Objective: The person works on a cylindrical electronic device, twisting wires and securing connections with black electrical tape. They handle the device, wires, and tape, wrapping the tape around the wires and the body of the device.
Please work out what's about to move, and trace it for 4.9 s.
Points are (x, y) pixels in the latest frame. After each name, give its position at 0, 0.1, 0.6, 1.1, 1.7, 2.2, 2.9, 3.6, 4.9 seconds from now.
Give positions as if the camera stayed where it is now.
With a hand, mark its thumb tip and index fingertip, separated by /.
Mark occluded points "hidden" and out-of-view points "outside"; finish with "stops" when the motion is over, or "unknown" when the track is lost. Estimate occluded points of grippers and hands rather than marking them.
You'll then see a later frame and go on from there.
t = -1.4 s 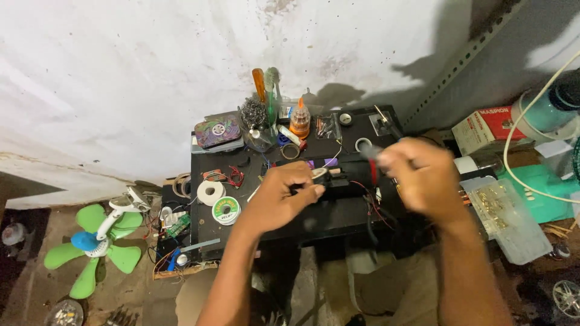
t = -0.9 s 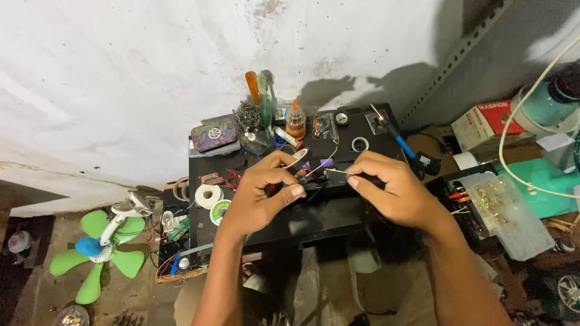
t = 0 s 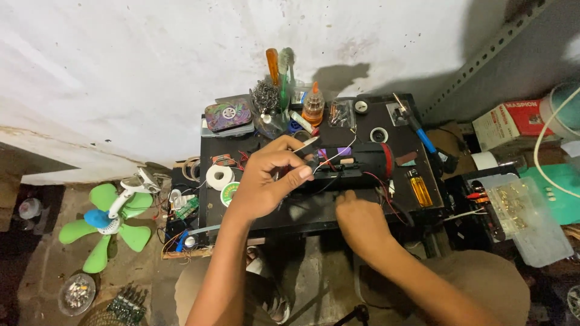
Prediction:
black electrical tape roll: (306, 145) (309, 147) (331, 158) (302, 144) (289, 143) (311, 155) (363, 171) (360, 180) (358, 167)
silver utility knife blade: (334, 202) (332, 205) (346, 219) stops
left hand: (310, 168)/(305, 183) (315, 171)/(310, 184) (338, 180)/(333, 190) (317, 175)/(314, 167) (303, 175)/(304, 164) (316, 184)/(315, 186) (338, 163)/(344, 142) (344, 171)/(351, 167) (335, 161)/(337, 167)
right hand: (349, 209)/(348, 215) (343, 212)/(345, 212) (346, 178)/(345, 170) (345, 189)/(344, 191) (303, 238)/(306, 237) (340, 183)/(344, 176) (374, 155)/(361, 146) (364, 164)/(349, 157) (345, 170)/(354, 175)

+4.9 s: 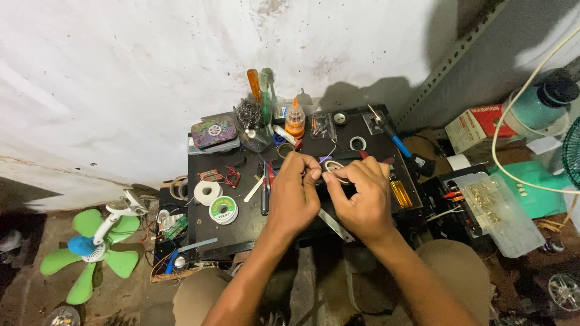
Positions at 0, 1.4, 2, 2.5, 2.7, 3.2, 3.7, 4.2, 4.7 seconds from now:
black electrical tape roll: (336, 171) (363, 175) (372, 172) (370, 174) (369, 175) (365, 177) (362, 176) (362, 175) (360, 163)
black cylindrical device with red rim: (324, 177) (324, 177) (324, 177) (324, 177) (324, 177) (328, 174) (327, 162) (326, 162) (328, 152)
thin white wire: (328, 155) (328, 155) (317, 163) (308, 152) (307, 148) (305, 137) (313, 111) (297, 95) (312, 79)
left hand: (315, 167)/(317, 172) (292, 167)/(274, 154) (306, 189)/(286, 185) (299, 177)/(296, 175) (299, 172)/(297, 171) (300, 166)/(301, 164) (298, 155)/(297, 152) (293, 139)/(295, 142) (304, 111)/(306, 119)
right hand: (325, 175)/(333, 179) (363, 160)/(357, 158) (374, 151)/(370, 152) (372, 155)/(367, 155) (371, 155)/(367, 155) (367, 157)/(362, 158) (362, 157)/(358, 158) (363, 156)/(358, 156) (359, 146)/(356, 152)

